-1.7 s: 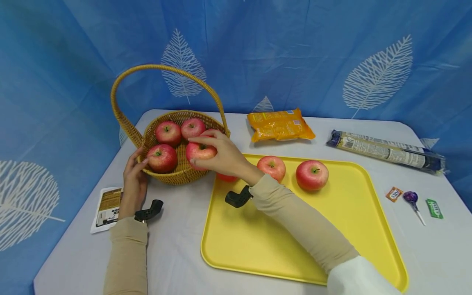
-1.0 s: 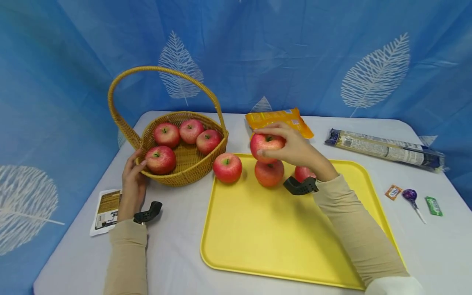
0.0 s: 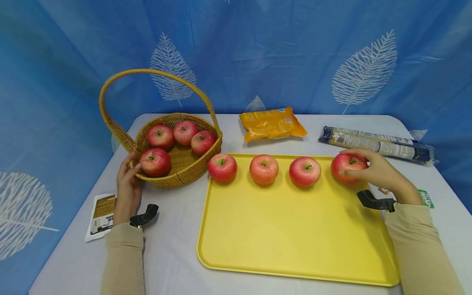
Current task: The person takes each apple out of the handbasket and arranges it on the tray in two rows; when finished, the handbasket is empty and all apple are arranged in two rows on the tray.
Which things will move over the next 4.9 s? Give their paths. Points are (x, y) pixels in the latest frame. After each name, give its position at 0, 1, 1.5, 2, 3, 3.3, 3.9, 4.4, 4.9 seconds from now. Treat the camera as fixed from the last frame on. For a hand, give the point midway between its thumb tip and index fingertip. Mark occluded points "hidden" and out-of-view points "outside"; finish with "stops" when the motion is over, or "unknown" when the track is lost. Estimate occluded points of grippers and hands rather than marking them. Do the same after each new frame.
red apple: (349, 168) (350, 178) stops
right hand: (345, 162) (352, 171) (359, 169) (353, 160) (271, 174) (244, 179) (199, 177) (177, 167) (156, 157)

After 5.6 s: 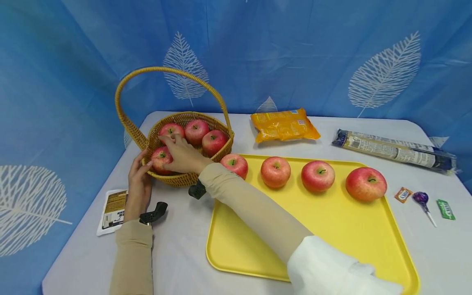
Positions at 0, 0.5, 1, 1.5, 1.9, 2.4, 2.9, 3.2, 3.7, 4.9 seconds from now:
red apple: (164, 161) (165, 161) (165, 161) (166, 163) (166, 163) (167, 163) (168, 162) (169, 162) (172, 159) (218, 198)
right hand: (161, 151) (164, 154) (164, 155) (164, 157) (159, 161) (158, 166) (161, 163) (161, 164) (164, 156) (214, 203)

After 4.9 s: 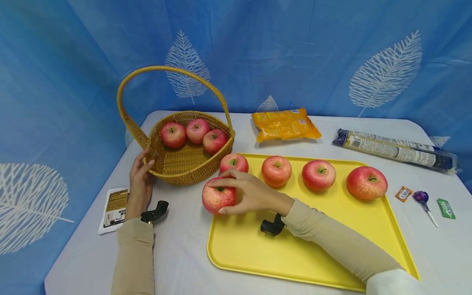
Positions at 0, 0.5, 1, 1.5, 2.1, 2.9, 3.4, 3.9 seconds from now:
red apple: (219, 196) (229, 215) (226, 219) stops
right hand: (216, 201) (225, 221) (222, 227) (224, 219) (233, 190) (220, 142) (205, 131) (200, 131)

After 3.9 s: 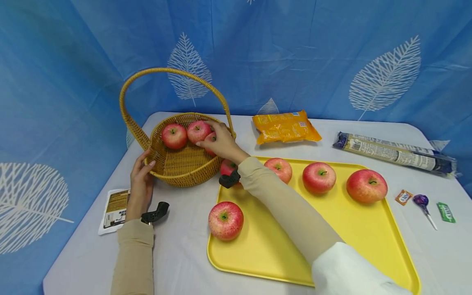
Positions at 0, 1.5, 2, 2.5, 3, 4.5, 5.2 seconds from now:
red apple: (215, 144) (209, 148) (209, 148) (209, 147) (207, 146) (234, 171) (270, 209)
right hand: (201, 132) (202, 143) (202, 143) (201, 147) (201, 143) (228, 171) (264, 213)

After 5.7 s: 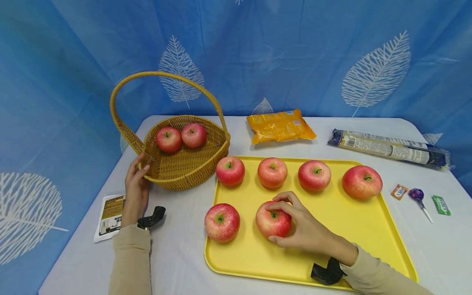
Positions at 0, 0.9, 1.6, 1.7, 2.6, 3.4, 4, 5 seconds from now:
right hand: (269, 226) (271, 223) (275, 215) (277, 212) (285, 200) (276, 170) (242, 163) (199, 142)

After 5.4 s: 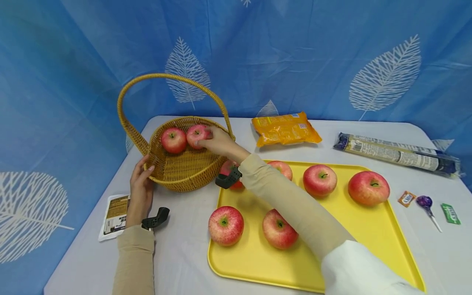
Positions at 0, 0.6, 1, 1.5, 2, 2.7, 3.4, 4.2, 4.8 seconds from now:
right hand: (201, 135) (203, 127) (203, 127) (200, 127) (197, 131) (199, 132) (194, 137) (189, 144) (189, 146)

